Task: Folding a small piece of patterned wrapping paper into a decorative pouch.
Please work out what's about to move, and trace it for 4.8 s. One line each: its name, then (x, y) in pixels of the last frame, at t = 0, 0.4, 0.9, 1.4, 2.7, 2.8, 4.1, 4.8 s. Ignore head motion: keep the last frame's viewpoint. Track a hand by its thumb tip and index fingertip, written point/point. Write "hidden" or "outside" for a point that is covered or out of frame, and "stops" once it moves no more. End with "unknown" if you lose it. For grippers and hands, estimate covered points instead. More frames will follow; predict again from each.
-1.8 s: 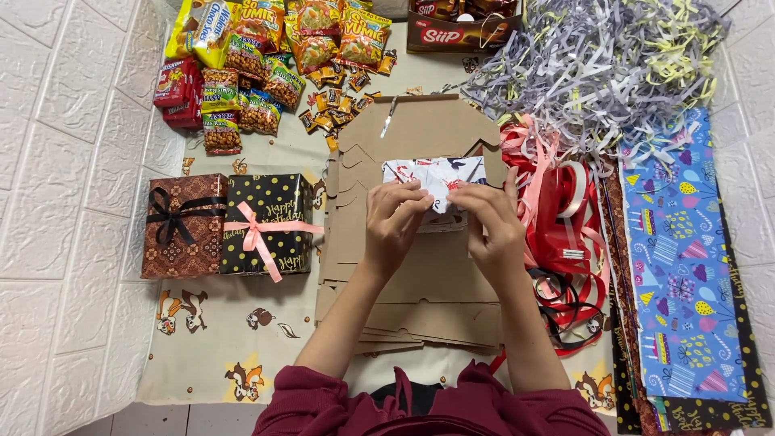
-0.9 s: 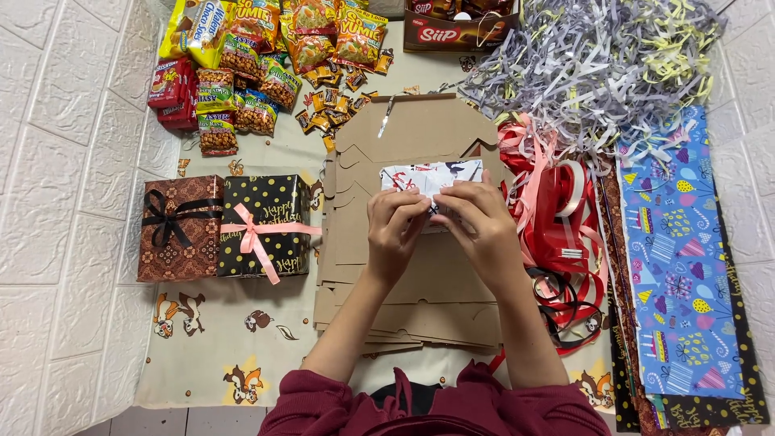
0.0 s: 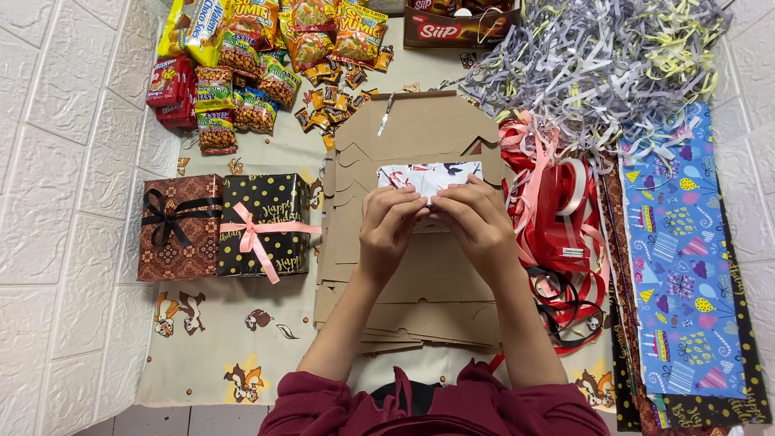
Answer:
left hand: (427, 209)/(425, 199) (428, 208)/(426, 202) (429, 212)/(429, 201) (429, 209)/(431, 213) (428, 225)/(430, 224) (429, 224)/(431, 227) (438, 236)/(443, 226) (436, 231)/(439, 217)
right hand: (433, 209)/(434, 199) (438, 208)/(439, 201) (438, 209)/(439, 204) (444, 211)/(441, 211) (453, 218)/(443, 219) (453, 221)/(444, 222) (459, 236)/(449, 234) (452, 227)/(447, 217)

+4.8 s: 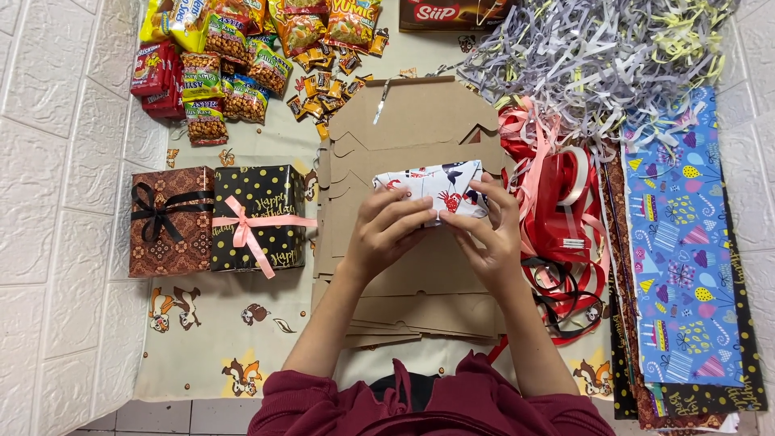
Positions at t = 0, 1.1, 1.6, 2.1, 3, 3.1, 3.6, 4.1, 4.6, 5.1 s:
piece of clear tape: hidden hidden hidden hidden (578, 218) (573, 222) (577, 230) (574, 252) (585, 254) (504, 263)
left hand: (433, 226)/(436, 212) (401, 193)/(384, 157) (420, 206)/(425, 216) (421, 227)/(430, 231) (432, 221)/(440, 213) (432, 221)/(439, 213) (431, 218)/(437, 211) (431, 218)/(436, 210) (429, 220)/(419, 215) (432, 221)/(428, 220)
right hand: (449, 222)/(444, 212) (426, 214)/(419, 210) (423, 227)/(434, 221) (432, 233)/(451, 233) (579, 223)/(581, 225) (576, 225)/(574, 228) (582, 237)/(586, 246) (577, 255)/(579, 261) (600, 258)/(595, 254) (503, 261)/(502, 265)

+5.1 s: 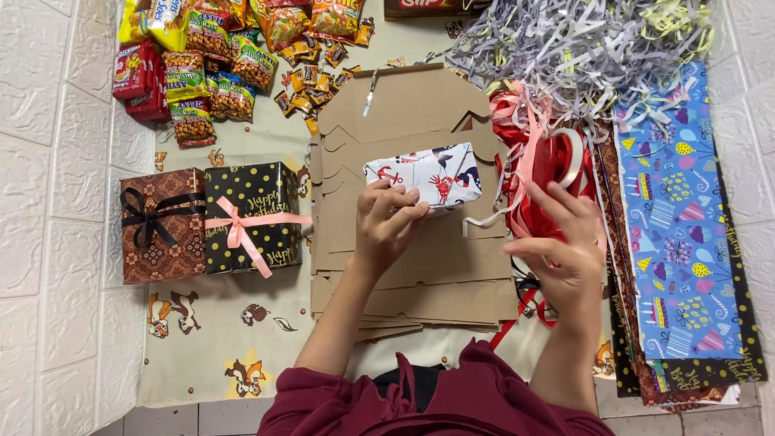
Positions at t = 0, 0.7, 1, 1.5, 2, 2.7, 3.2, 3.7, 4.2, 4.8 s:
box wrapped in white nautical-print paper: (423, 180) (420, 180) (420, 179) (423, 180) (408, 176) (387, 179) (448, 170) (439, 187) (441, 213) (438, 212)
piece of clear tape: (505, 246) (423, 206) hidden hidden hidden hidden hidden hidden hidden hidden
left hand: (431, 208)/(427, 207) (427, 213)/(420, 209) (426, 213)/(418, 209) (427, 214)/(419, 212) (417, 210)/(400, 199) (348, 219)/(339, 215) (411, 236)/(411, 214) (418, 305)/(418, 317) (395, 205)/(405, 191) (409, 211)/(396, 176)
right hand: (505, 244)/(504, 248) (428, 207)/(430, 198) (425, 201)/(429, 189) (424, 209)/(423, 195) (437, 217)/(455, 181) (425, 214)/(447, 176) (459, 196)/(493, 156) (460, 227)/(460, 184) (462, 287)/(458, 234) (487, 214)/(495, 197)

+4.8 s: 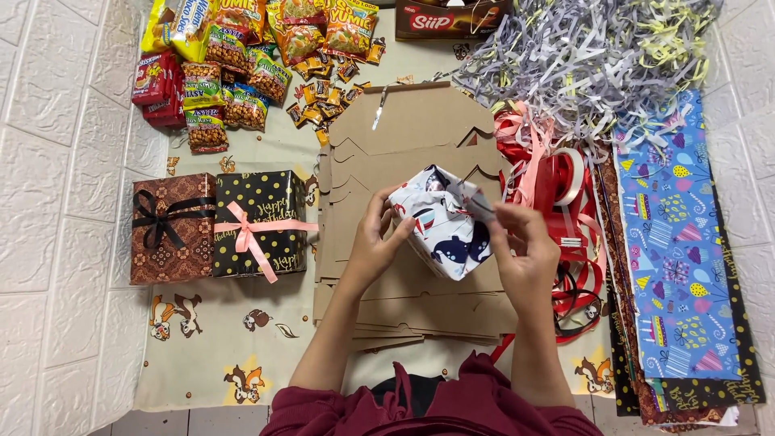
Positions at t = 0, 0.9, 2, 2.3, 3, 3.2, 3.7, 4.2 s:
box wrapped in white nautical-print paper: (443, 222) (440, 179) (436, 170) (439, 165) (437, 180) (443, 178) stops
left hand: (414, 221)/(402, 187) (434, 233)/(435, 224) (424, 249)/(446, 201) (410, 230)/(427, 196) (385, 229)/(409, 212) (375, 208)/(390, 193) (381, 202)/(400, 206) (443, 240)/(437, 206)
right hand: (490, 225)/(499, 209) (477, 148)/(493, 137) (480, 171)/(463, 179) (501, 168)/(484, 175) (471, 195)/(469, 193) (504, 179)/(512, 181) (432, 248)/(436, 195) (452, 217)/(464, 208)

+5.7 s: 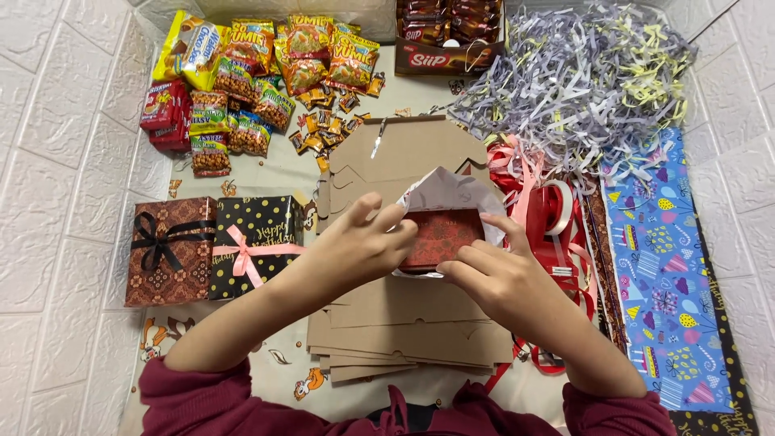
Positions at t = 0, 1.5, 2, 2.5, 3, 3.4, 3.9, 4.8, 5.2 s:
box wrapped in white nautical-print paper: (444, 230) (433, 219) (435, 218) (433, 210) (437, 220) (434, 200) (437, 198) (438, 196) (449, 201)
left hand: (398, 227)/(396, 240) (409, 252)/(383, 211) (410, 245)/(384, 206) (412, 240)/(386, 203) (417, 241)/(393, 194) (410, 249)/(372, 182) (370, 247)/(347, 194) (485, 222)/(482, 222) (441, 265)/(430, 192)
right hand: (441, 269)/(449, 273) (459, 183)/(459, 166) (479, 188)/(482, 164) (473, 162)/(472, 145) (409, 179)/(403, 186) (511, 187)/(506, 176) (509, 225)/(506, 199) (507, 167)/(504, 188) (517, 204)/(520, 169)

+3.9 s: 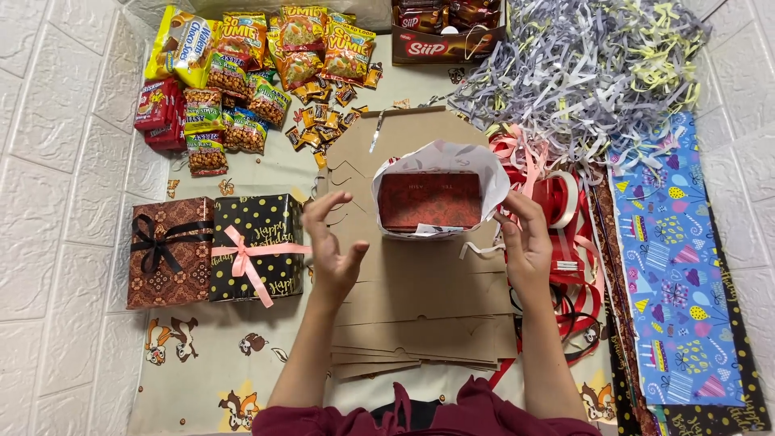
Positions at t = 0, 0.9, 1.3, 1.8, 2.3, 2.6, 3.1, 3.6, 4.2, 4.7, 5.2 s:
box wrapped in white nautical-print paper: (436, 196) (437, 196) (446, 203) (444, 193) (452, 195) (447, 196) stops
left hand: (366, 250)/(342, 195) (486, 221)/(483, 221) (439, 270)/(426, 194) (399, 239)/(387, 198) (415, 238)/(401, 197) (427, 253)/(421, 209) (443, 239)/(429, 215) (438, 235)/(441, 204) (433, 234)/(427, 204) (445, 231)/(434, 229) (467, 230)/(451, 231)
right hand: (511, 223)/(508, 196) (508, 163)/(505, 185) (519, 202)/(521, 166) (466, 245)/(494, 199) (469, 243)/(497, 201) (469, 239)/(492, 199) (468, 229)/(484, 196) (473, 238)/(494, 207) (459, 235)/(455, 207) (462, 233)/(456, 217) (465, 234)/(460, 221)

